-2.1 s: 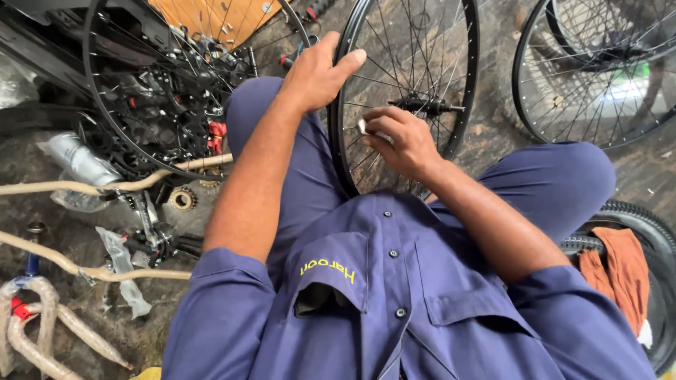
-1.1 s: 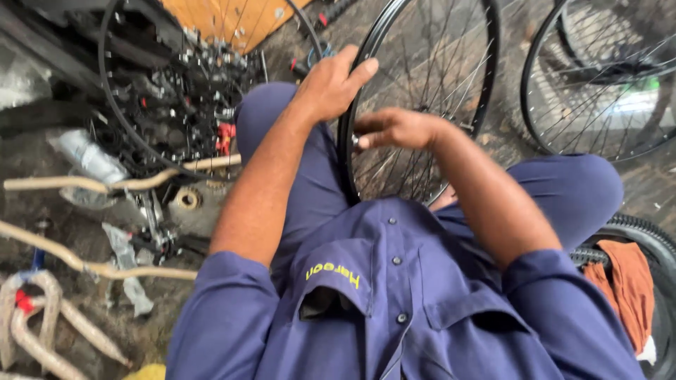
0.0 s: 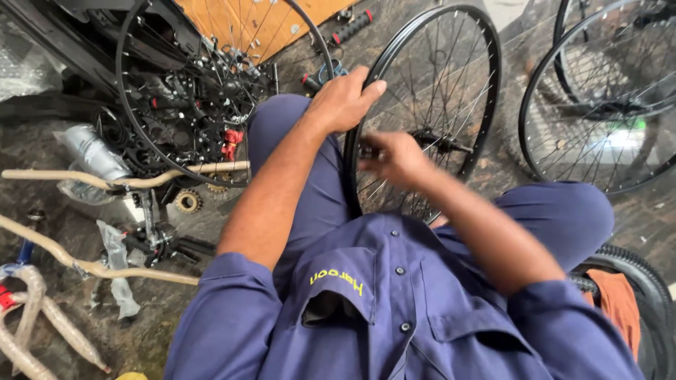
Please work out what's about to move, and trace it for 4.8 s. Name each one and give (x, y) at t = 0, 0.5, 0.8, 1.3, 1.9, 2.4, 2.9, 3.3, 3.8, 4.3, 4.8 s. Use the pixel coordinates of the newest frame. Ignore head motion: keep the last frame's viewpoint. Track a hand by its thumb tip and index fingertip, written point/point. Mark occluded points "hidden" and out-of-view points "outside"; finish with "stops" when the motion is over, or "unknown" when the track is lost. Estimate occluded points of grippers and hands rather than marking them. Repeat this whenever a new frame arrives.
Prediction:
small silver spoke wrench: (372, 153) (370, 176) (368, 178) (381, 135) (370, 141) (362, 145) (364, 144) (366, 143) (366, 167) (372, 135) (369, 143)
left hand: (383, 85)/(366, 82) (387, 82)/(366, 86) (385, 82)/(363, 86) (380, 73)/(359, 87) (382, 77)/(358, 83) (383, 79)/(361, 84) (381, 84)/(359, 82) (383, 81)/(360, 81) (386, 94)/(372, 73) (384, 83)/(364, 88) (388, 86)/(360, 96)
right hand: (363, 166)/(362, 141) (371, 178)/(368, 172) (375, 176)/(365, 167) (382, 149)/(385, 136) (365, 146)/(369, 142) (365, 158)/(373, 141) (360, 150)/(359, 133) (365, 148)/(371, 139) (369, 180)/(370, 165) (371, 132)/(365, 127) (367, 157)/(358, 138)

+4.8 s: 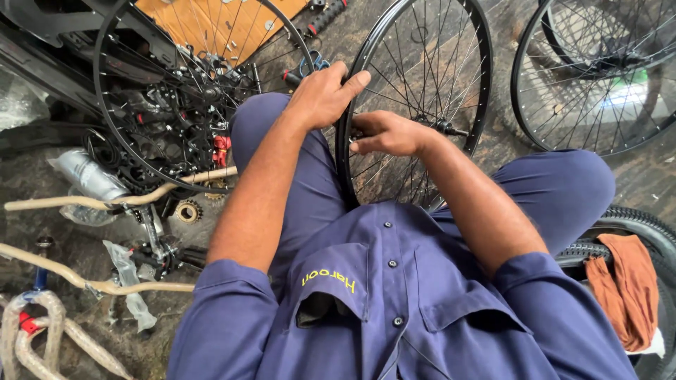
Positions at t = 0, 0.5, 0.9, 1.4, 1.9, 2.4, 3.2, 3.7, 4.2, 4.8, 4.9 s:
black spoked bicycle wheel: (415, 103) (411, 101) (412, 99) (413, 103) (413, 101) (402, 102) (400, 100) (400, 98) (405, 99) (408, 105) (409, 104)
small silver spoke wrench: (355, 135) (355, 143) (354, 139) (356, 147) (356, 136) (356, 166) (348, 148) (343, 138) (349, 137) (349, 143) (350, 143)
left hand: (366, 76)/(341, 88) (364, 76)/(343, 74) (366, 78)/(347, 75) (364, 82)/(348, 76) (364, 80)/(345, 75) (347, 60)/(342, 69) (352, 66)/(334, 78) (350, 69)/(333, 73) (356, 72)/(337, 79) (360, 78)/(338, 89) (360, 77)/(339, 85)
right hand: (354, 150)/(344, 131) (357, 144)/(358, 135) (356, 149)/(349, 125) (356, 151)/(358, 134) (357, 154)/(357, 132) (358, 164)/(355, 157) (343, 138)/(344, 135) (339, 140)/(345, 128) (349, 144)/(355, 133) (353, 156)/(344, 129) (351, 154)/(352, 137)

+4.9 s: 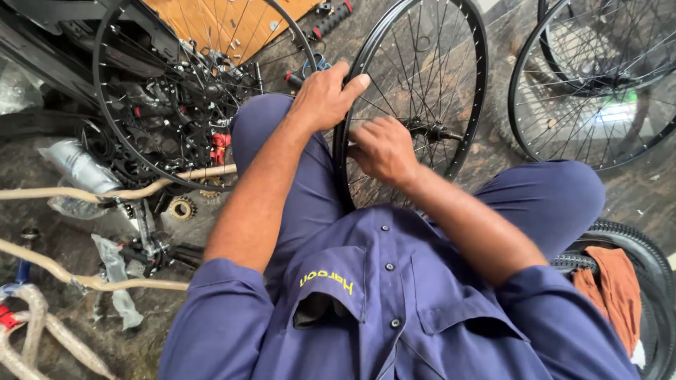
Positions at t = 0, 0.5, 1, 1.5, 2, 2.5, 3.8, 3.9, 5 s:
small silver spoke wrench: (352, 144) (352, 148) (353, 164) (368, 134) (356, 141) (355, 143) (361, 115) (363, 114) (356, 131)
left hand: (366, 78)/(343, 85) (367, 82)/(346, 82) (364, 76)/(350, 68) (366, 75)/(349, 79) (364, 75)/(348, 83) (364, 77)/(346, 86) (365, 76)/(341, 85) (365, 75)/(342, 85) (363, 87)/(347, 80)
right hand: (352, 154)/(354, 138) (352, 147)/(351, 135) (352, 176)/(351, 157) (367, 149)/(369, 133) (353, 157)/(352, 128) (360, 146)/(355, 135) (362, 114)/(358, 107) (360, 108)/(356, 103) (351, 142)/(354, 126)

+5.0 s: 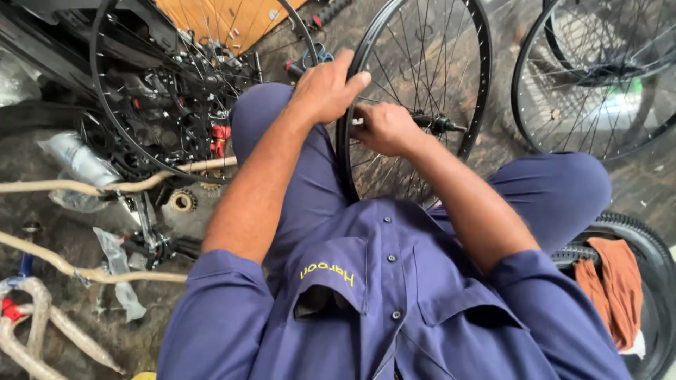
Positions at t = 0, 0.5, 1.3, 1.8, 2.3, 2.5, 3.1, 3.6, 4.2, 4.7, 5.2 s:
small silver spoke wrench: (358, 122) (361, 120) (355, 121) (359, 125) (360, 146) (365, 145) (357, 125) (358, 127) (367, 89) (364, 97) (357, 112)
left hand: (365, 77)/(349, 70) (366, 74)/(350, 66) (363, 74)/(348, 66) (362, 76)/(346, 72) (370, 82)/(355, 48) (365, 81)/(351, 53) (365, 78)/(345, 67) (359, 84)/(346, 70) (357, 106)/(343, 86) (365, 63)/(353, 65) (366, 69)/(344, 66)
right hand: (353, 134)/(356, 117) (357, 136)/(361, 113) (352, 130)/(359, 115) (358, 140)/(352, 117) (358, 150)/(358, 146) (370, 149)/(367, 137) (357, 136)/(350, 108) (356, 141)/(356, 121) (367, 95)/(371, 79) (363, 102)/(357, 85) (356, 126)/(348, 98)

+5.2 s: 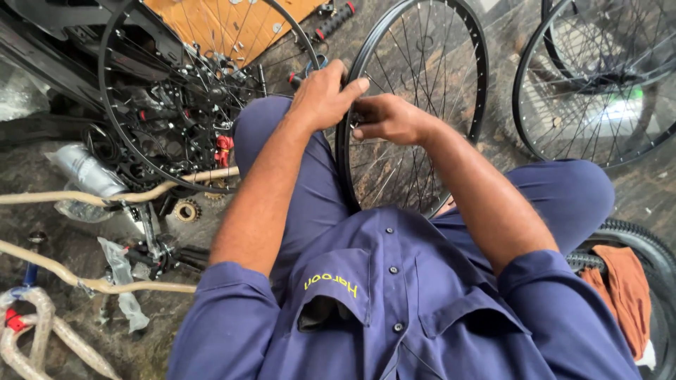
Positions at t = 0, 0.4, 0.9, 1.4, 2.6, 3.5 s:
small silver spoke wrench: (356, 122) (355, 132) (355, 135) (356, 138) hidden (359, 107)
right hand: (355, 136)/(347, 109) (352, 133)/(355, 124) (353, 136)/(358, 126) (356, 142)/(355, 127) (346, 139)/(349, 113) (355, 125)/(365, 112)

